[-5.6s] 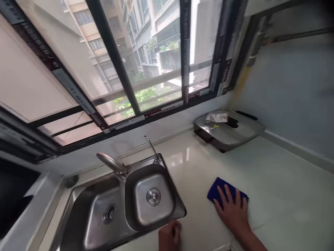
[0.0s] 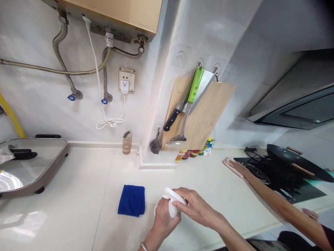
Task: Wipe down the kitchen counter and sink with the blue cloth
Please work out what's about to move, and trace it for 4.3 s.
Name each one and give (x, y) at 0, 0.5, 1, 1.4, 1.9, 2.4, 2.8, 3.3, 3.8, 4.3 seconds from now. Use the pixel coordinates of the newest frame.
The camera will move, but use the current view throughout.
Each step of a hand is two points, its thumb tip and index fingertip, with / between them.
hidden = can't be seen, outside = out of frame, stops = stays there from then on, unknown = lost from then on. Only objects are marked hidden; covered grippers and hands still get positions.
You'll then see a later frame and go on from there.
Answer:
white spray bottle body: (168, 208) (169, 203) (168, 202) (169, 204) (171, 204) (171, 203) (172, 204) (171, 203) (172, 205) (167, 206)
left hand: (174, 208)/(175, 202) (173, 203)/(174, 198) (172, 201)/(172, 196) (173, 204)/(173, 198) (177, 207)/(174, 200) (177, 206)/(176, 201) (178, 209)/(176, 201) (176, 207)/(178, 205) (175, 209)/(174, 204) (173, 211)/(175, 202)
right hand: (173, 202)/(168, 199) (184, 195)/(172, 197) (182, 199)/(183, 202) (187, 181)/(182, 174) (179, 195)/(180, 198) (181, 198)/(168, 176) (185, 206)/(169, 196) (176, 202)/(170, 197) (179, 183)/(181, 187) (171, 203)/(172, 194)

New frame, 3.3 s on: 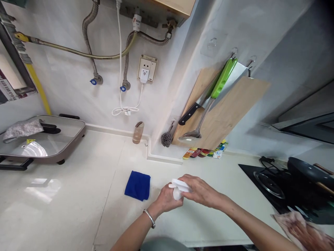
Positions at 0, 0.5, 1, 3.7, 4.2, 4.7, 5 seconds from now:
white spray bottle body: (175, 195) (176, 196) (172, 196) hidden (168, 191) (168, 193) (168, 195)
white trigger spray head: (180, 185) (182, 190) (180, 189) (176, 183) (178, 183) (181, 183) (189, 177)
right hand: (183, 194)/(176, 188) (188, 176)/(188, 181) (177, 193)/(178, 186) (170, 189)/(173, 181) (173, 188)/(173, 184) (171, 189)/(170, 182) (180, 185)/(175, 179)

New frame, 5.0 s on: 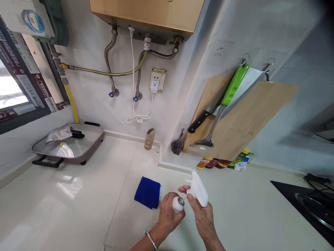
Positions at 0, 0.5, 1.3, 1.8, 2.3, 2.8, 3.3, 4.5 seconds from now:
white spray bottle body: (177, 205) (161, 221) outside outside outside outside outside hidden
white trigger spray head: (198, 188) (220, 205) hidden hidden outside (46, 236) (38, 241) outside
left hand: (177, 208)/(180, 202) (164, 222)/(164, 216) outside outside outside outside outside unknown
right hand: (188, 195)/(184, 189) (192, 204)/(183, 190) outside outside (38, 227)/(46, 225) (56, 234)/(60, 230) (49, 227)/(60, 225) unknown

